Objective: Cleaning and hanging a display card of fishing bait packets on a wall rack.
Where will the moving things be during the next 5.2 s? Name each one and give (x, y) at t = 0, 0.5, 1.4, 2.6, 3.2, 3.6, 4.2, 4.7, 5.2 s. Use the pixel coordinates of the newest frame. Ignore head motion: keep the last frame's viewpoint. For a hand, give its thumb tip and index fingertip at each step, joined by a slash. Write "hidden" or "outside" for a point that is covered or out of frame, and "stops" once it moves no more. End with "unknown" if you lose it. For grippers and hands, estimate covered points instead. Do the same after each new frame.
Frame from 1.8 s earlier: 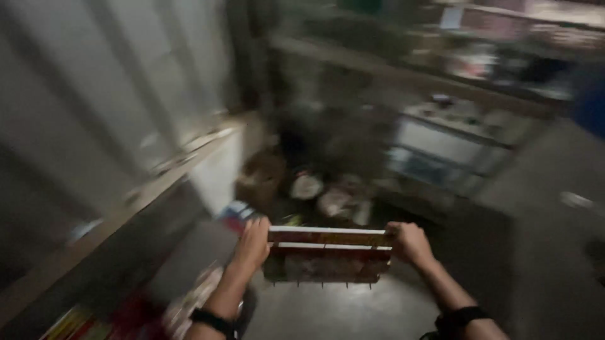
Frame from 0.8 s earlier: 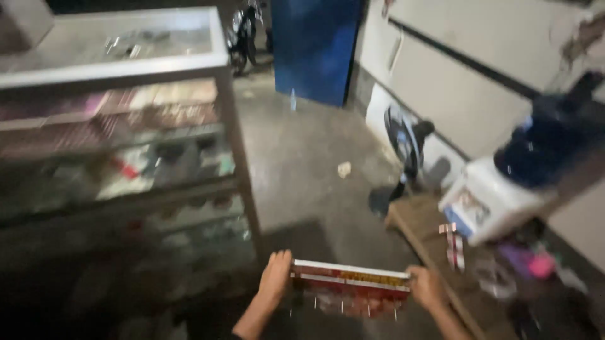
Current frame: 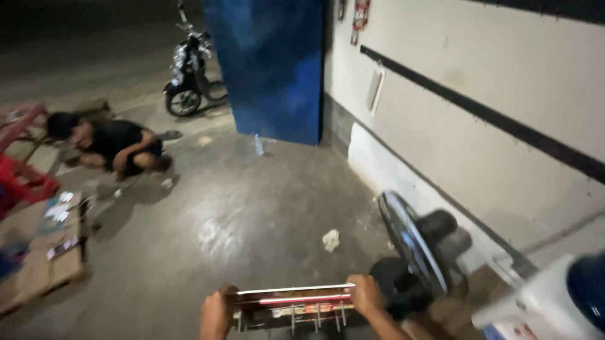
red display card of fishing bait packets: (293, 306) (298, 176) (351, 156) (367, 170) stops
off-white cleaning rag: (331, 240) hidden hidden hidden hidden hidden hidden hidden (355, 170)
left hand: (233, 298)/(235, 292) (258, 165)/(261, 163) (332, 129)/(334, 129) (364, 146)/(365, 144) (364, 147)/(366, 143) (364, 147)/(366, 143) (361, 147)/(359, 145) (355, 156)/(358, 160) (357, 153)/(356, 148)
right hand: (348, 289)/(349, 287) (338, 175)/(338, 175) (381, 181)/(384, 181) (394, 177)/(399, 177) (391, 173)/(398, 172) (391, 170)/(396, 171) (388, 186)/(394, 186) (365, 235)/(369, 230) (366, 186)/(372, 177)

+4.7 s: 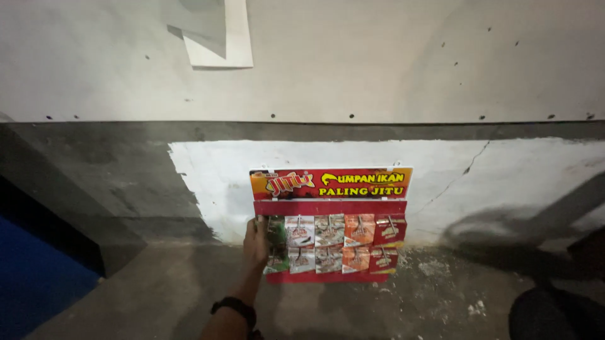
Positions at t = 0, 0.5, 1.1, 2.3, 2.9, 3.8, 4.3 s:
red display card of fishing bait packets: (331, 227) (325, 227) (315, 209) stops
off-white cleaning rag: hidden (361, 266) (265, 184) (360, 177) (293, 200) (346, 200) (345, 181)
left hand: (259, 217)/(264, 218) (257, 206)/(239, 198) (266, 210)/(247, 179) (267, 191)/(260, 166) (258, 196)/(265, 166) (270, 188)/(277, 171) (274, 194)/(298, 173)
right hand: (427, 335)/(422, 316) (377, 259)/(368, 226) (279, 191)/(261, 174) (363, 197)/(358, 170) (307, 213)/(286, 198) (343, 220)/(335, 200) (365, 201)/(335, 173)

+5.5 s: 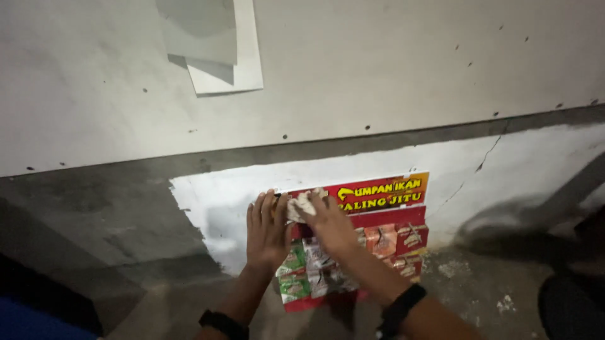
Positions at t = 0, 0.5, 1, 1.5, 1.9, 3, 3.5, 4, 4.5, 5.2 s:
off-white cleaning rag: (303, 205) (288, 237) (292, 238) (295, 232) (321, 238) (374, 234) (382, 231) (399, 206) (389, 216) (420, 249)
left hand: (289, 224)/(283, 195) (271, 229)/(281, 194) (270, 232)/(280, 195) (274, 224)/(279, 195) (296, 243)/(289, 197) (316, 250)/(335, 214) (344, 254)/(333, 214) (332, 240)/(332, 215) (338, 249)/(339, 212) (336, 250)/(340, 212)
right hand: (326, 224)/(294, 205) (298, 254)/(288, 242) (302, 257)/(295, 246) (308, 252)/(292, 229) (339, 260)/(323, 234) (381, 251)/(371, 227) (392, 243)/(383, 221) (393, 234)/(406, 185) (397, 241)/(393, 207) (412, 255)/(432, 244)

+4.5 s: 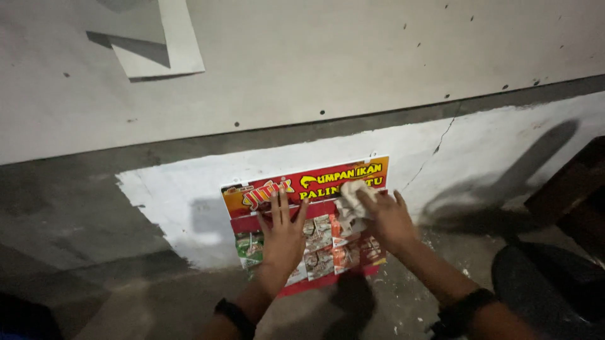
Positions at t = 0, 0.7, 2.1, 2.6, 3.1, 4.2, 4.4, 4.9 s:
off-white cleaning rag: (354, 200) (385, 231) (260, 254) (285, 261) (283, 260) (306, 269) (307, 270) (296, 271)
left hand: (303, 237)/(303, 199) (302, 237)/(304, 199) (254, 238)/(266, 214) (235, 245)/(252, 214) (236, 252)/(255, 216) (270, 266)/(270, 224) (258, 260)/(269, 223) (257, 257)/(265, 225)
right hand: (362, 225)/(356, 191) (377, 237)/(395, 225) (258, 274)/(255, 260) (310, 270)/(286, 255) (305, 275)/(282, 254) (310, 285)/(304, 264) (310, 291)/(302, 270) (300, 291)/(295, 262)

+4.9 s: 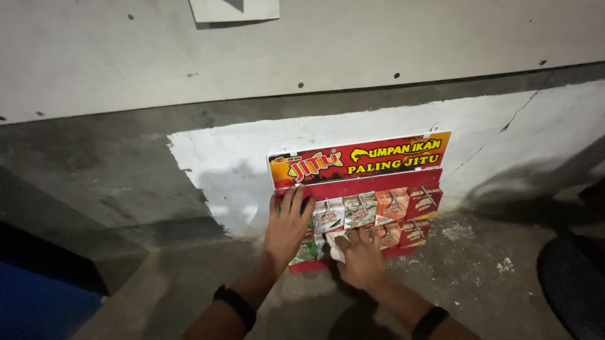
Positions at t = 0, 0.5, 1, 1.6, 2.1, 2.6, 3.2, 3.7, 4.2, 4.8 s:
off-white cleaning rag: (337, 245) (315, 245) (308, 248) (368, 243) (402, 235) (404, 239) (422, 241) (430, 238) (378, 258) (306, 298)
left hand: (300, 227)/(311, 196) (302, 225)/(311, 198) (301, 228)/(310, 198) (323, 226)/(329, 199) (320, 226)/(327, 199) (325, 221)/(327, 200) (319, 222)/(324, 202) (325, 221)/(327, 199) (328, 226)/(333, 199) (324, 229)/(337, 201)
right hand: (340, 265)/(336, 235) (316, 260)/(318, 246) (314, 271)/(317, 260) (368, 266)/(367, 235) (397, 252)/(404, 228) (406, 257)/(405, 233) (420, 259)/(427, 233) (426, 246)/(437, 232) (367, 255)/(374, 252) (352, 264)/(358, 259)

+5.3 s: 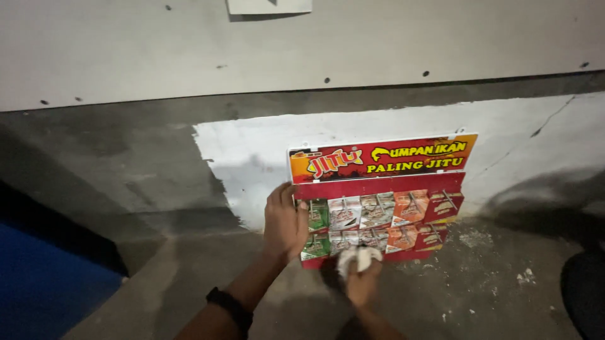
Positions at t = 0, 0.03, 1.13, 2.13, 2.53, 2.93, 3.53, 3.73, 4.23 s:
red display card of fishing bait packets: (376, 203) (377, 202) (377, 205) (378, 210) (377, 215) (376, 211) (392, 208) (392, 206) (426, 200)
off-white cleaning rag: (357, 258) (350, 257) (293, 294) (301, 245) (300, 247) (290, 256) (508, 171) (488, 172) (464, 203)
left hand: (304, 209)/(295, 188) (299, 208)/(288, 187) (305, 214)/(297, 197) (290, 213)/(293, 201) (301, 198)/(288, 191) (301, 197)/(292, 193) (449, 197)/(445, 171) (444, 201)/(446, 178) (468, 175)/(473, 155)
right hand: (355, 259)/(368, 255) (349, 258)/(363, 253) (285, 274)/(295, 257) (302, 273)/(303, 235) (299, 269)/(303, 246) (291, 283)/(293, 264) (543, 150)/(528, 141) (505, 170)/(502, 154) (474, 197)/(453, 196)

